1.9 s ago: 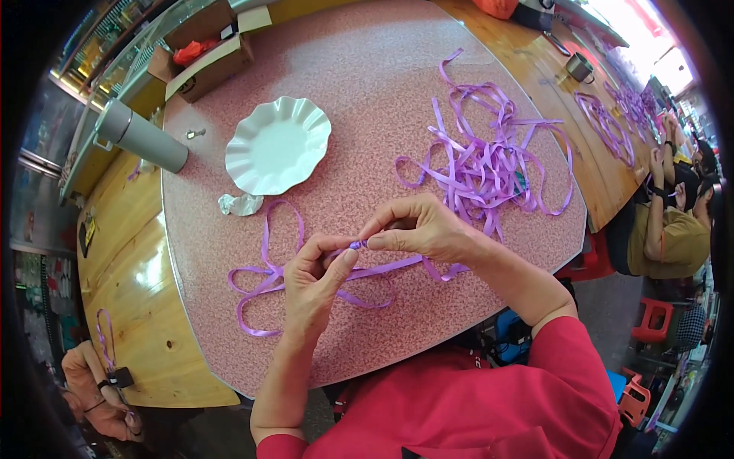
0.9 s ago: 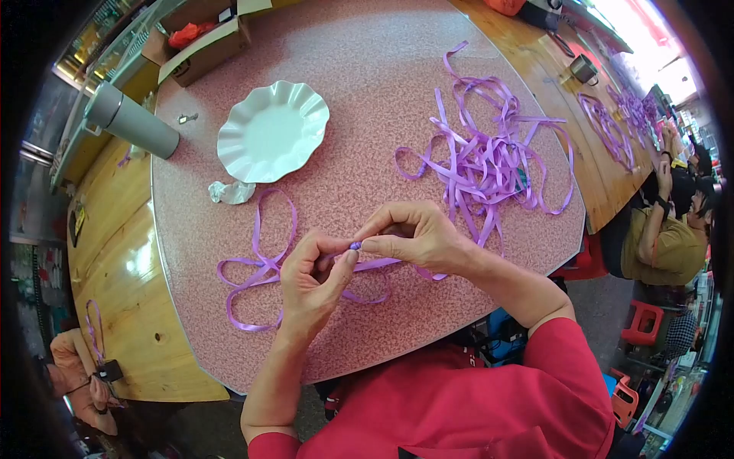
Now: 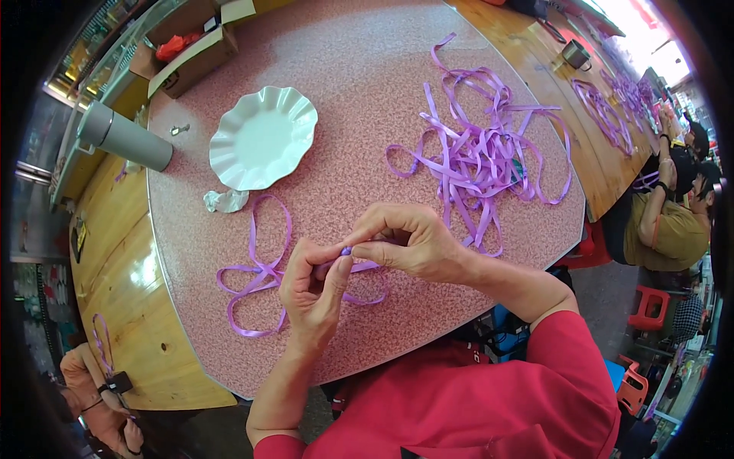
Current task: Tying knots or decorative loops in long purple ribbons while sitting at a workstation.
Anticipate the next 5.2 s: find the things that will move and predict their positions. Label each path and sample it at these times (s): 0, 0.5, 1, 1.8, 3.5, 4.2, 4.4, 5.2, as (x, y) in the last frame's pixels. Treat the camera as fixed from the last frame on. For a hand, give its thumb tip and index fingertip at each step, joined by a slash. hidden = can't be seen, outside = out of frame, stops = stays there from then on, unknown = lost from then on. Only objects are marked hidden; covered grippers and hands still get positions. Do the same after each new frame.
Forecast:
purple satin ribbon: (361, 266) (361, 265) (363, 264) (383, 258) (346, 290) stops
purple satin ribbon: hidden hidden hidden hidden (405, 219) (345, 210) (345, 200) (351, 207)
left hand: (349, 259)/(343, 253) (349, 258)/(342, 258) (350, 259)/(343, 257) (365, 277)/(362, 268) (349, 255)/(352, 250) (324, 203)/(296, 186) (296, 177)/(256, 142) (343, 220)/(347, 197)
right hand: (360, 253)/(348, 242) (363, 255)/(357, 245) (361, 256)/(353, 248) (437, 152)/(437, 145) (495, 137)/(495, 127) (356, 218)/(349, 206) (359, 204)/(353, 196) (358, 211)/(358, 205)

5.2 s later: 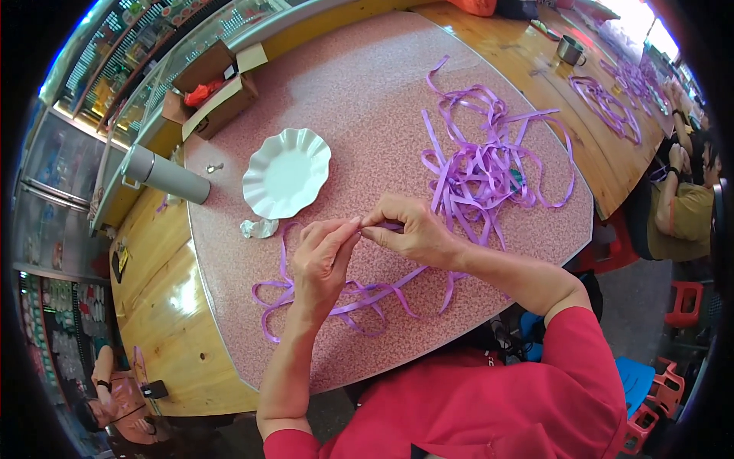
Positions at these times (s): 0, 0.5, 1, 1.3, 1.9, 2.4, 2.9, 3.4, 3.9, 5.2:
purple satin ribbon: (362, 227) (351, 241) (345, 247) (355, 233) (356, 233) (358, 236) (353, 243) (355, 249) (358, 240) (363, 237)
left hand: (357, 239)/(358, 220) (334, 249)/(335, 245) (330, 265)/(328, 260) (353, 249)/(352, 243) (355, 252)/(355, 248) (361, 258)/(361, 251) (361, 260)/(355, 254) (344, 244)/(342, 240) (351, 244)/(352, 233) (354, 249)/(352, 241)
right hand: (368, 231)/(369, 225) (370, 242)/(364, 232) (363, 249)/(362, 244) (368, 242)/(367, 239) (363, 233)/(364, 239) (360, 238)/(368, 248) (360, 244)/(359, 246) (371, 248)/(361, 240) (371, 241)/(365, 233) (369, 237)/(367, 237)

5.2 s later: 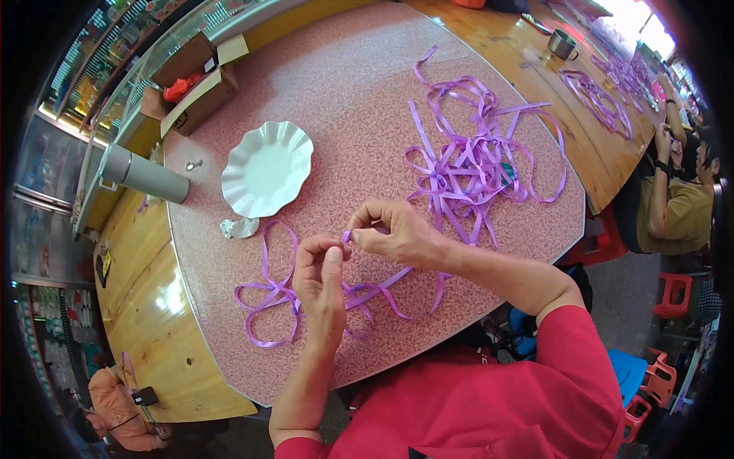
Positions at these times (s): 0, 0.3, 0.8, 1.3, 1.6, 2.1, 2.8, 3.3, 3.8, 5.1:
left hand: (338, 249)/(335, 241) (340, 246)/(339, 242) (342, 245)/(338, 244) (346, 247)/(339, 243) (347, 247)/(339, 249) (346, 247)/(338, 244) (343, 246)/(340, 236) (343, 247)/(333, 241) (347, 249)/(338, 244) (352, 253)/(342, 250)

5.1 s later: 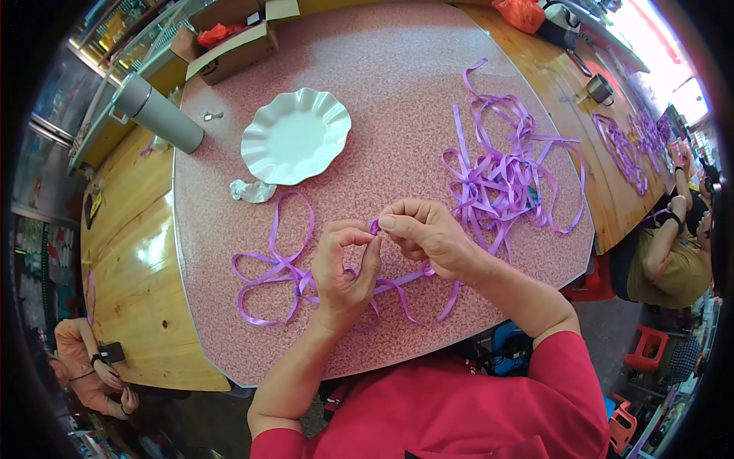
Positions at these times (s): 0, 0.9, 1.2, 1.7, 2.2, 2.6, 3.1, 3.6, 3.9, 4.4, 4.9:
right hand: (385, 218)/(382, 225) (381, 227)/(376, 226) (388, 224)/(383, 230) (387, 228)/(386, 233) (386, 223)/(384, 231) (388, 220)/(382, 226) (384, 229)/(382, 230) (383, 241)/(380, 233) stops

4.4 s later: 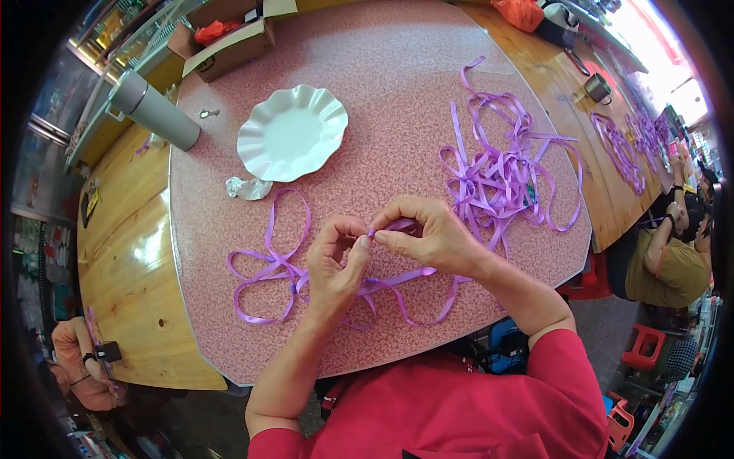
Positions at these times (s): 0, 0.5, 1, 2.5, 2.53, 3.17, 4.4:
purple satin ribbon: (372, 232) (369, 235) (375, 234) (560, 154) (556, 147) (441, 221) (348, 249)
left hand: (366, 238)/(363, 232) (365, 237)/(364, 232) (364, 238)/(361, 231) (522, 187)/(524, 148) (520, 185)/(523, 157) (282, 274)/(284, 272) (337, 250)/(337, 254)

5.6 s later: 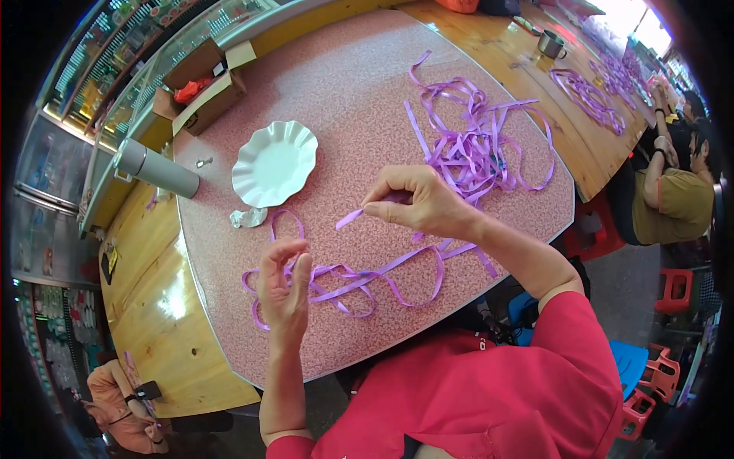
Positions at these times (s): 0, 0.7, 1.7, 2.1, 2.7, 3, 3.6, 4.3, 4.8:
purple satin ribbon: (353, 216) (347, 238) (344, 229) (344, 234) (342, 243) (340, 235) (349, 226) (352, 231) (352, 236)
left hand: (312, 257)/(304, 247) (336, 255)/(331, 255) (355, 252)/(350, 248) (335, 239)/(338, 238) (338, 249)/(336, 242) (337, 243)/(335, 237) (343, 242)/(339, 232) (347, 242)/(339, 236) (350, 247)/(342, 245)
right hand: (371, 211)/(371, 205) (369, 231)/(368, 222) (351, 234)/(353, 244) (355, 235)/(350, 230) (360, 245)/(352, 237) (353, 237)/(348, 228) (356, 225)/(353, 232) (358, 226)/(354, 233) (365, 237)/(358, 229)

